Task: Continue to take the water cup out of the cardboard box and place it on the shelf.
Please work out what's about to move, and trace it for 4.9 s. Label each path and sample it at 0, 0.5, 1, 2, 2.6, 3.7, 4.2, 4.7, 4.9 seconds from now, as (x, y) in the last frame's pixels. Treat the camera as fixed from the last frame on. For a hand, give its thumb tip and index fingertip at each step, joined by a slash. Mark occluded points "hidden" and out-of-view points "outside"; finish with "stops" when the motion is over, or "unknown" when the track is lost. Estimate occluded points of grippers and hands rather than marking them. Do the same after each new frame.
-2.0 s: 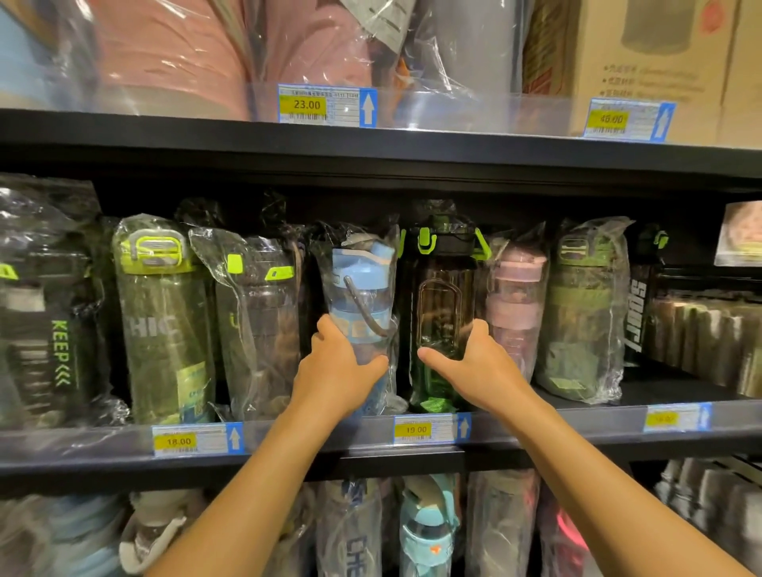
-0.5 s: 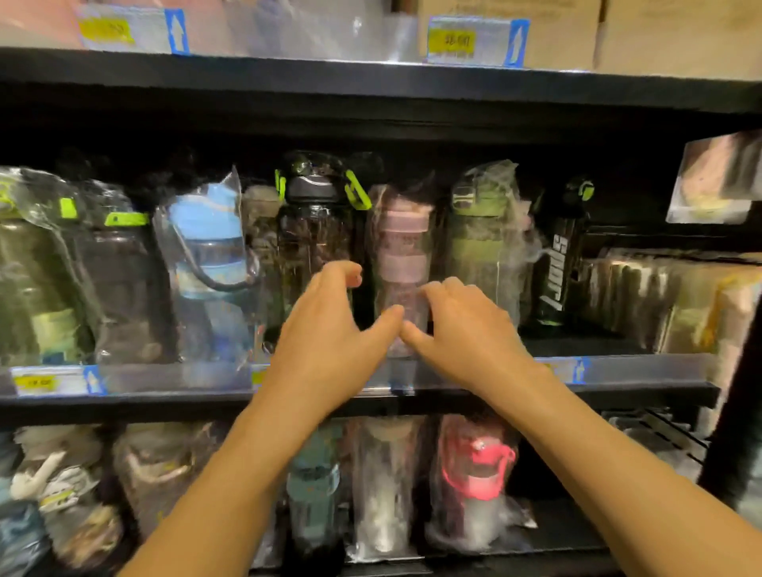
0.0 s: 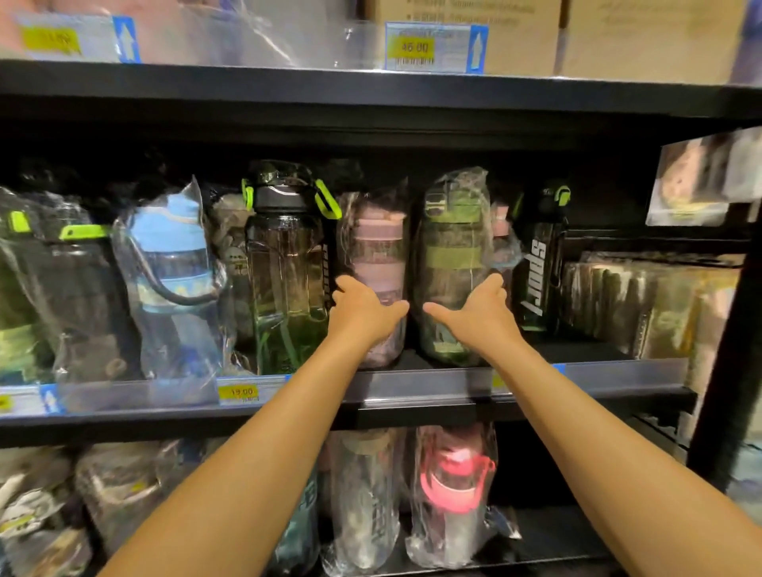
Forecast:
pink and lilac bottle in plastic wrap: (377, 281) (389, 282) (383, 287) (396, 289) stops
green bottle in plastic wrap: (454, 269) (454, 270) (462, 276) (483, 273) (467, 275) (463, 279) stops
black "sport" bottle: (541, 262) (541, 262) (541, 262) (541, 262) (544, 258) (555, 266) stops
pink-lidded bottle with blue handle: (504, 252) (504, 252) (504, 252) (504, 252) (504, 252) hidden hidden (542, 257) (551, 270)
left hand: (406, 300)/(342, 282) (407, 310)/(354, 285) (402, 326)/(350, 292) (530, 318)/(465, 269) (500, 330)/(431, 278) (493, 333)/(429, 279) stops
right hand: (424, 303)/(490, 279) (426, 308)/(471, 294) (436, 323)/(479, 290) (545, 279)/(583, 260) (521, 271)/(561, 255) (567, 264)/(550, 257) unknown

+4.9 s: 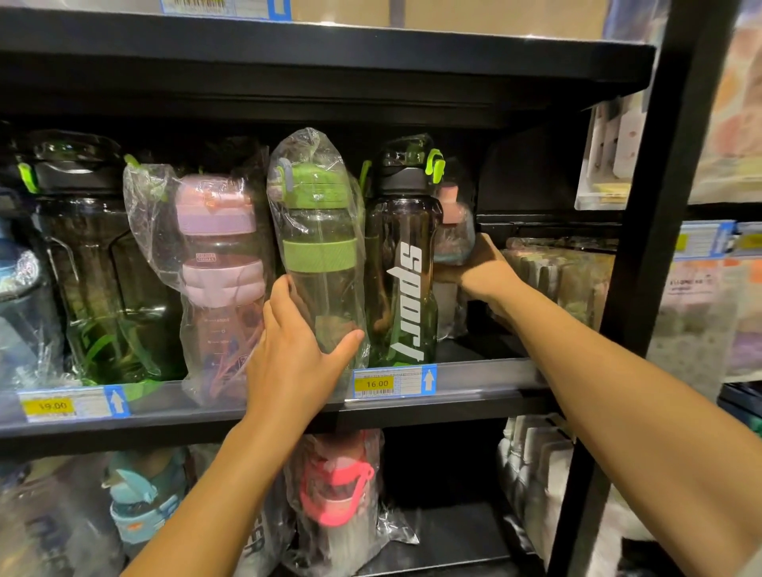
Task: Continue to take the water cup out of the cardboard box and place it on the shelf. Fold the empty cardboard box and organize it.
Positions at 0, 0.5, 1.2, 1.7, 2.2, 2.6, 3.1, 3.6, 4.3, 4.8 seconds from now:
pink-lidded bottle with blue handle: (452, 259) (475, 276) (483, 280) (489, 278) (489, 278) hidden hidden hidden hidden hidden
left hand: (359, 333)/(285, 272) (359, 333)/(284, 275) (355, 337)/(289, 280) (315, 372)/(274, 324) outside outside outside outside outside outside
right hand: (433, 274)/(453, 248) (453, 284)/(477, 250) (457, 292)/(489, 248) (468, 329)/(524, 269) outside/(262, 514) outside outside outside outside outside

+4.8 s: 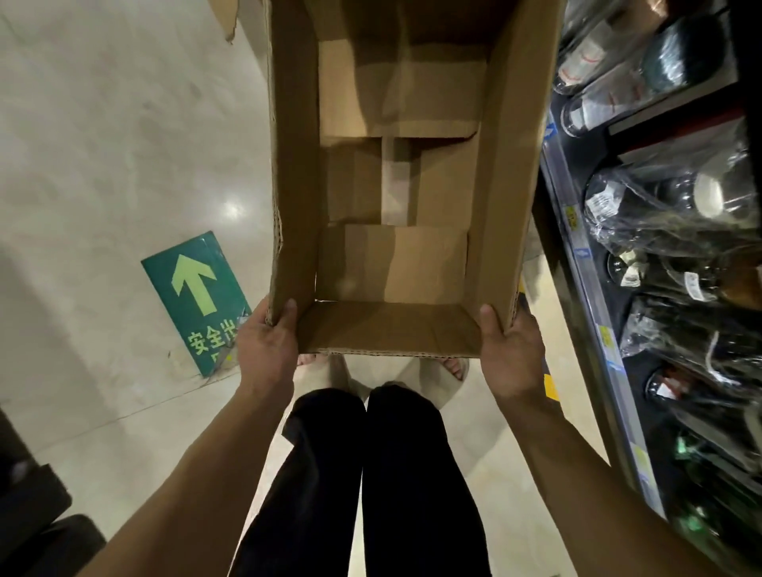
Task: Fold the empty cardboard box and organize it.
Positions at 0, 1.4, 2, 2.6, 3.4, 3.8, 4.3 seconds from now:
cardboard box with yellow and white print: (399, 178) (405, 135) (362, 172) (290, 183) (315, 282) (417, 373) (474, 385)
left hand: (286, 296)/(288, 289) (107, 401)/(134, 363) (217, 325)/(215, 197) (217, 314)/(224, 227) outside outside/(206, 466) (366, 467)/(360, 437)
right hand: (485, 304)/(494, 294) (497, 215)/(586, 172) (382, 207)/(385, 159) (354, 177)/(395, 133) outside/(681, 276) outside/(756, 452) (618, 420)/(617, 404)

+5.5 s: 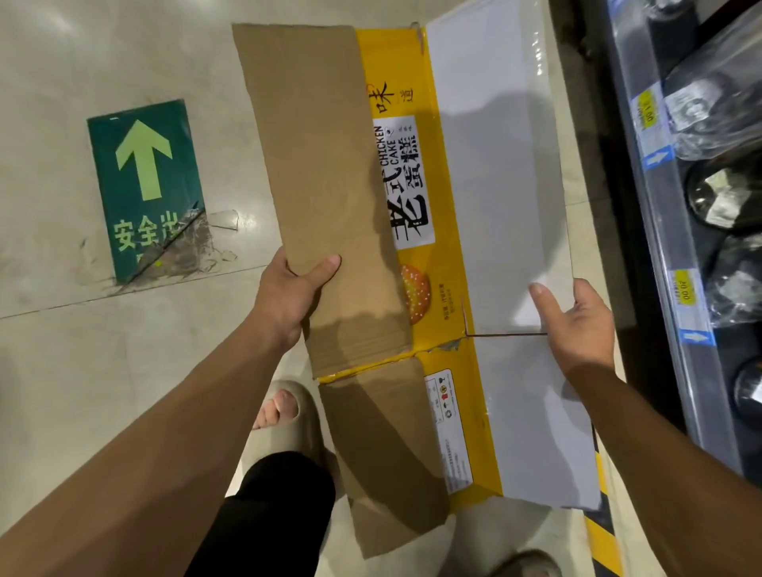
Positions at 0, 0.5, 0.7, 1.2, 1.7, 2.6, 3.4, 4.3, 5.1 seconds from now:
cardboard box with yellow and white print: (429, 280) (420, 307) (427, 302) stops
left hand: (341, 259)/(318, 246) (336, 267)/(280, 249) (333, 276)/(289, 253) outside unknown
right hand: (534, 287)/(549, 299) (496, 292)/(527, 290) (481, 307)/(526, 287) outside outside outside outside outside unknown

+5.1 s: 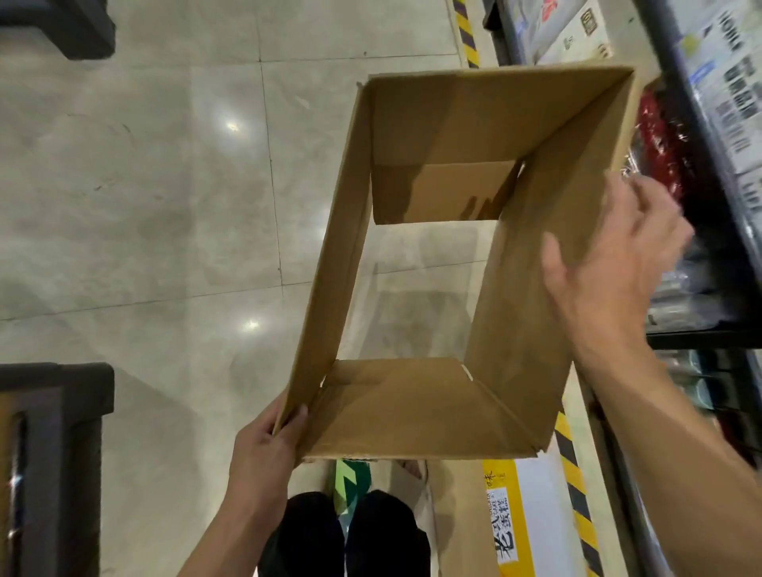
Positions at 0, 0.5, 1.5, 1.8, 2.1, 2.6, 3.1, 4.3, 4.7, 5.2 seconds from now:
brown cardboard box with orange print: (458, 268) (432, 323) (384, 326) (413, 327) (413, 412) outside outside (510, 573) (514, 575) (504, 566)
left hand: (300, 402)/(312, 384) (314, 415)/(299, 367) (368, 387)/(375, 349) (313, 493)/(333, 428) outside outside outside outside outside outside
right hand: (552, 234)/(623, 177) (498, 315)/(494, 300) (496, 337)/(506, 330) (537, 435)/(528, 413) outside/(571, 540) outside outside outside outside outside

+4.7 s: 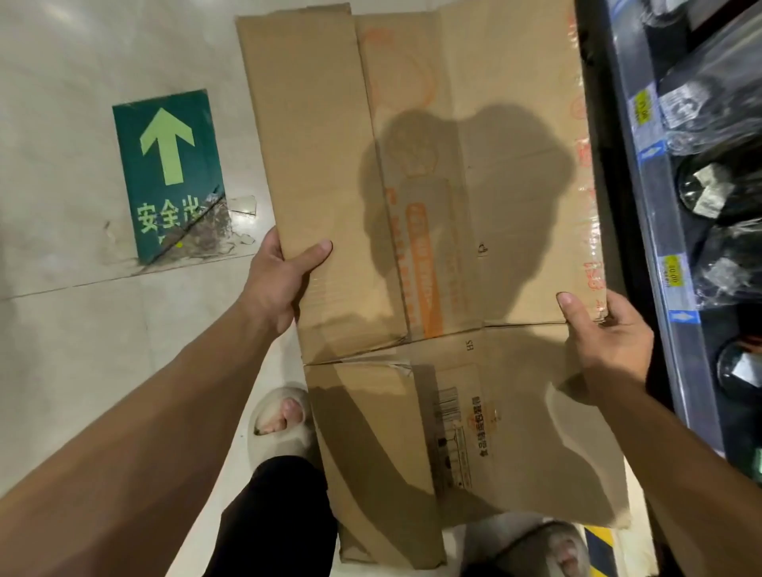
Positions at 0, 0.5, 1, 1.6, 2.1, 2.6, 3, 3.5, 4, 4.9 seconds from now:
brown cardboard box with orange print: (435, 285) (437, 303) (428, 302) (424, 296) (416, 220) hidden hidden hidden hidden hidden
left hand: (330, 248)/(310, 228) (346, 269)/(324, 251) (355, 317)/(331, 327) (345, 316)/(333, 319) (206, 238)/(184, 251) unknown
right hand: (570, 294)/(578, 287) (541, 301)/(546, 298) (526, 302)/(541, 298) (520, 312)/(525, 301) (656, 208)/(667, 218) unknown

